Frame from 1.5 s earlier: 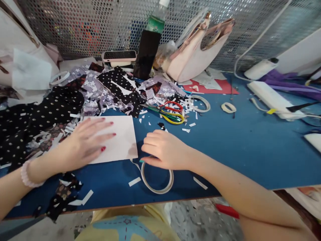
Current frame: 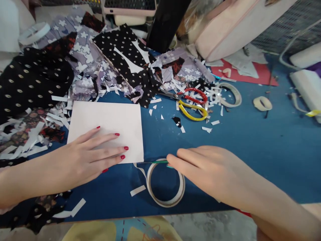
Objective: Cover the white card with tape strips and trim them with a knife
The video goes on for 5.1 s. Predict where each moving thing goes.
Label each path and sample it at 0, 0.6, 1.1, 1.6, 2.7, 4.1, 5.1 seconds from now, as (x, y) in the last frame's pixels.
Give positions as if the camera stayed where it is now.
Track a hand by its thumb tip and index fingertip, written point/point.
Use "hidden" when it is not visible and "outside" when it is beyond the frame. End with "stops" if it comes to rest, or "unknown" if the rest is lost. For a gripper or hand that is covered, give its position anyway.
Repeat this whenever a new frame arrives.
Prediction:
white square card: (106, 132) (106, 132) (106, 132) (106, 132) (100, 110) (116, 88) (127, 116)
green craft knife: (161, 162) (161, 169) (165, 167) (186, 104) (191, 110) stops
left hand: (101, 161)/(125, 163) (103, 166)/(125, 162) (102, 163)/(123, 162) (100, 158)/(118, 154) (41, 159)/outside (88, 126)/(80, 92) (108, 169)/(113, 167)
right hand: (185, 156)/(169, 160) (182, 174)/(165, 167) (196, 173)/(171, 166) (192, 106)/(184, 102) (143, 137)/(135, 129) (148, 147)/(158, 150) (135, 179)/(126, 178)

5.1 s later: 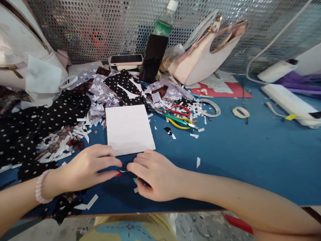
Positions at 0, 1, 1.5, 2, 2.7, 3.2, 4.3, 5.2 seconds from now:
thin white tape roll: hidden (176, 149) (172, 148) (168, 147) stops
left hand: (117, 163)/(120, 165) (110, 158)/(113, 169) (111, 158)/(121, 160) (110, 154)/(122, 153) (110, 145)/(119, 140) (111, 144)/(120, 143) (105, 146)/(115, 152) (105, 144)/(111, 154)
right hand: (138, 175)/(131, 176) (168, 132)/(163, 131) (152, 146)/(149, 148) (135, 149)/(130, 155) (130, 148)/(130, 156) (126, 149)/(124, 156) (127, 151)/(123, 153) (125, 150)/(122, 154)

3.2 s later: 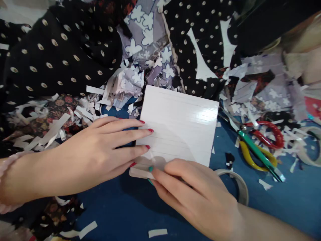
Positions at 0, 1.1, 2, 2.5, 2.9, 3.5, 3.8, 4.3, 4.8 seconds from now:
left hand: (134, 157)/(147, 154) (127, 170)/(136, 166) (129, 173)/(128, 167) (122, 180)/(127, 172) (121, 177)/(130, 171) (123, 180)/(132, 172) (122, 180)/(133, 177) (123, 182)/(136, 176) (119, 180)/(136, 177)
right hand: (158, 175)/(148, 176) (159, 178)/(148, 173) (157, 179)/(145, 172) (156, 182)/(143, 172) (158, 185)/(143, 176) (158, 183)/(144, 175) (161, 168)/(157, 180) (167, 171)/(166, 190) (169, 171)/(169, 188)

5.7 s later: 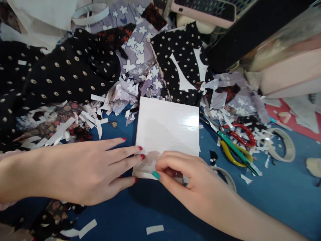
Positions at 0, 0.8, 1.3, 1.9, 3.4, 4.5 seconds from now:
left hand: (127, 180)/(135, 177) (124, 181)/(136, 178) (121, 185)/(134, 180) (118, 188)/(131, 182) (117, 192)/(132, 182) (121, 182)/(135, 177)
right hand: (164, 168)/(161, 183) (162, 167)/(162, 183) (162, 167)/(159, 182) (161, 165)/(159, 181) (159, 164)/(157, 179) (159, 164)/(155, 178)

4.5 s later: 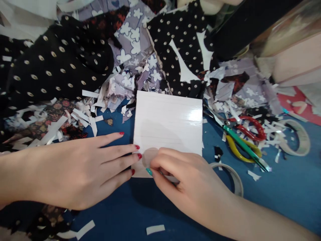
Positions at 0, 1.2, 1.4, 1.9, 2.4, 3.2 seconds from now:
white square card: (168, 136) (168, 136) (168, 136) (168, 136) (168, 136) (156, 139)
left hand: (116, 184)/(132, 176) (111, 169)/(128, 167) (113, 172)/(127, 170) (115, 175)/(136, 172) (116, 181)/(131, 172) (112, 182)/(127, 177)
right hand: (157, 163)/(153, 177) (144, 160)/(141, 161) (144, 160)/(144, 163) (162, 166)/(160, 182) (199, 140)/(205, 158) (192, 173)/(201, 183)

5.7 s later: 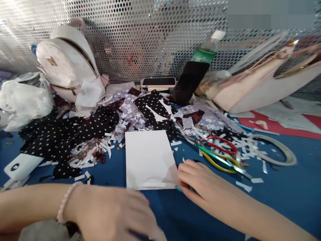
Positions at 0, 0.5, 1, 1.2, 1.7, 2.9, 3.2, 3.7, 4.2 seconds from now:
left hand: outside (129, 186)/(141, 185) (128, 182)/(141, 186) (129, 182)/(140, 185) (127, 181)/(141, 186) (123, 180)/(141, 187) (123, 177)/(140, 187) (126, 178)/(140, 186) (134, 199)/(153, 186)
right hand: (181, 183)/(188, 195) (187, 186)/(193, 193) (191, 177)/(193, 187) (192, 178)/(186, 184) (185, 182)/(199, 198) (183, 173)/(193, 189) (183, 174)/(193, 190) (180, 176)/(193, 189) (155, 179)/(179, 180)

